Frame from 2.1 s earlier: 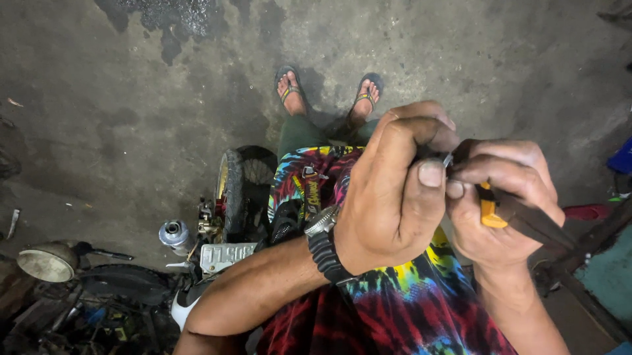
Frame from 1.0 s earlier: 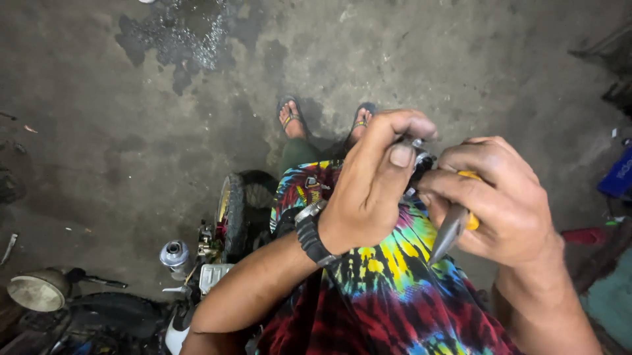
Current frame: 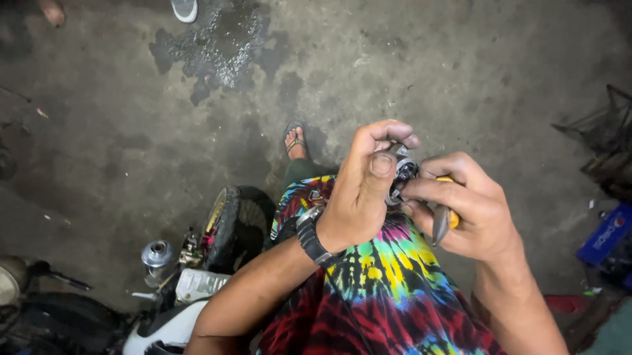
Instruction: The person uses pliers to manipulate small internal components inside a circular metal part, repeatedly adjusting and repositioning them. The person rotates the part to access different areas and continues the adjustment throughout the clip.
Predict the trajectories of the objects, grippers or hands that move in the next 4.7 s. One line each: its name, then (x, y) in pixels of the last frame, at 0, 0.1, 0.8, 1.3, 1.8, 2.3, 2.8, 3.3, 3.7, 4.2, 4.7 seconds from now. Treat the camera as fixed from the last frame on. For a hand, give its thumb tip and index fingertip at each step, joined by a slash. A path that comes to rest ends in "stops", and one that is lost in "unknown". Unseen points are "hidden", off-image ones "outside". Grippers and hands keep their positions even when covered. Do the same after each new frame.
yellow-handled needle-nose pliers: (446, 213) (452, 209) (462, 158) (469, 179) (455, 184) (453, 173) (448, 177) (441, 183) (447, 187) (445, 196) (449, 192)
left hand: (381, 163)/(404, 131) (378, 160)/(403, 129) (383, 170)/(401, 143) (393, 178)/(399, 149) (388, 171)/(401, 149) (394, 178)/(408, 165) (392, 175)/(398, 165) (396, 179)/(400, 163) (395, 177)/(399, 160) (396, 185)/(398, 168) (400, 182)/(401, 166)
right hand: (406, 204)/(408, 192) (409, 201)/(408, 192) (422, 155)/(421, 148) (422, 180)/(425, 168) (413, 186)/(425, 163) (416, 166)/(432, 165) (413, 167)/(435, 167) (410, 171)/(437, 172) (414, 174)/(433, 167) (412, 178)/(435, 178) (416, 177)/(433, 173)

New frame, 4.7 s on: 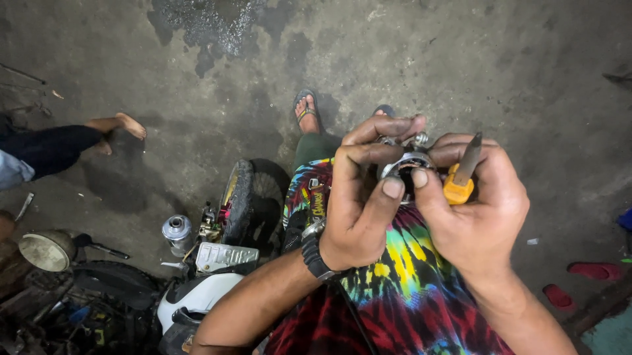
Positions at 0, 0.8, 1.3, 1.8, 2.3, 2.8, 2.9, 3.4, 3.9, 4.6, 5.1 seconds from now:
round metal motor housing: (407, 168) (409, 169) (416, 170) (414, 167) (418, 158) (425, 157) (428, 157) (440, 152) (440, 153) (435, 155) (429, 154)
yellow-handled needle-nose pliers: (459, 183) (460, 184) (471, 171) (483, 169) (478, 177) (468, 180) (468, 181) (474, 180) (475, 181) (475, 182) (472, 178)
left hand: (392, 183)/(396, 160) (398, 187)/(402, 163) (408, 191)/(411, 146) (398, 170)/(409, 139) (399, 160)/(410, 133) (409, 156)/(404, 150) (412, 154)/(402, 149) (420, 143)/(404, 139) (419, 147)/(414, 148) (417, 151)/(412, 151) (422, 140)/(419, 130)
right hand: (421, 165)/(441, 160) (421, 165)/(443, 163) (429, 162)/(446, 158) (444, 162)/(441, 150) (407, 188)/(444, 131) (414, 177)/(443, 137) (415, 178)/(447, 138) (421, 176)/(459, 134) (418, 179)/(460, 135) (414, 181)/(455, 138) (419, 181)/(454, 134)

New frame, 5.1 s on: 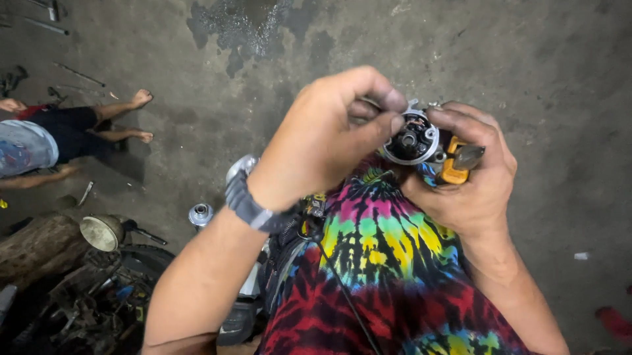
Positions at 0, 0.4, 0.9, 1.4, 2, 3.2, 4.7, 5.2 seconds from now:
round metal motor housing: (412, 137) (411, 138) (409, 145) (402, 131) (422, 133) (415, 122) (409, 131) (419, 150)
yellow-handled needle-nose pliers: (458, 162) (462, 160) (458, 166) (500, 188) (474, 185) (467, 168) (506, 185) (491, 176)
left hand: (400, 121)/(396, 111) (402, 127)/(401, 101) (401, 144)/(410, 101) (391, 134)/(395, 92) (402, 157)/(405, 109) (400, 145)/(387, 105) (394, 147)/(385, 107) (398, 141)/(401, 115)
right hand: (408, 166)/(439, 117) (399, 164)/(438, 117) (398, 169)/(435, 123) (438, 171)/(458, 145) (439, 149)/(443, 140) (418, 162)/(427, 127) (448, 183)/(462, 153) (435, 174)/(458, 140)

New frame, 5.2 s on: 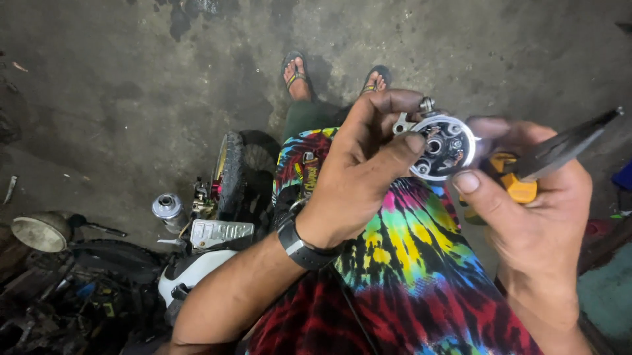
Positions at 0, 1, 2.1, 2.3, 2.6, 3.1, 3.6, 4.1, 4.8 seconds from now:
round metal motor housing: (438, 146) (436, 156) (442, 147) (443, 153) (444, 157) (440, 157) (427, 151) (411, 151) (425, 151)
yellow-handled needle-nose pliers: (522, 176) (511, 180) (507, 179) (520, 176) (524, 175) (519, 167) (486, 181) (517, 176) (560, 183)
left hand: (418, 138)/(419, 104) (419, 152)/(419, 114) (421, 148)/(425, 109) (421, 150)/(435, 112) (425, 146)/(443, 115) (426, 138)/(444, 112) (419, 126)/(424, 105) (405, 127)/(416, 105) (420, 134)/(449, 106)
right hand: (457, 173)/(479, 131) (451, 175)/(472, 139) (454, 156)/(465, 159) (469, 161)/(480, 165) (469, 162)/(479, 165) (469, 158)/(474, 157) (441, 161)/(456, 163) (483, 191)/(495, 146) (523, 195)/(563, 145)

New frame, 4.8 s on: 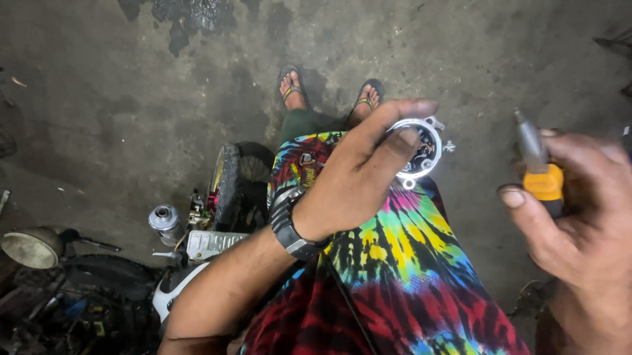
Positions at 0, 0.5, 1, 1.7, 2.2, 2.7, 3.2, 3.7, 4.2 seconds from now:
round metal motor housing: (415, 148) (427, 136) (420, 129) (416, 122) (413, 121) (422, 117) (430, 107) (432, 111) (426, 108)
yellow-handled needle-nose pliers: (541, 177) (544, 205) (567, 205) (543, 178) (565, 175) (579, 174) (596, 163) (513, 148) (574, 161)
left hand: (410, 131)/(435, 107) (420, 131)/(445, 89) (408, 124)/(436, 77) (404, 120)/(412, 85) (400, 113)/(437, 71) (408, 112)/(446, 72) (419, 104)/(435, 61) (420, 111)/(434, 61) (413, 112)/(419, 65)
right hand: (508, 191)/(542, 143) (507, 220)/(539, 162) (521, 228)/(565, 177) (523, 227)/(550, 163) (533, 182)/(574, 134) (542, 185)/(596, 134) (538, 182)/(603, 124) (496, 156)/(523, 117) (523, 172)/(586, 139)

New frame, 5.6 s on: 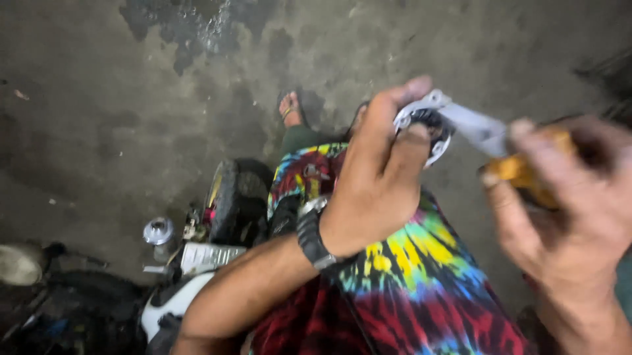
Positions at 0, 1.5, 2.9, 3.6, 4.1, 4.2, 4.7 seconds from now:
round metal motor housing: (426, 129) (428, 134) (436, 141) (427, 151) (421, 149) (419, 149) (415, 147)
yellow-handled needle-nose pliers: (515, 158) (536, 147) (560, 126) (541, 177) (524, 179) (521, 173) (549, 172)
left hand: (415, 116)/(421, 74) (410, 183)/(433, 76) (428, 179)/(441, 84) (432, 171)/(445, 110) (424, 165)/(438, 115) (424, 164)/(437, 114) (426, 164)/(435, 102)
right hand: (496, 157)/(521, 117) (457, 157)/(479, 142) (475, 152)/(488, 147) (455, 169)/(467, 184) (447, 172)/(467, 173) (448, 167)/(462, 176) (478, 177)/(486, 182)

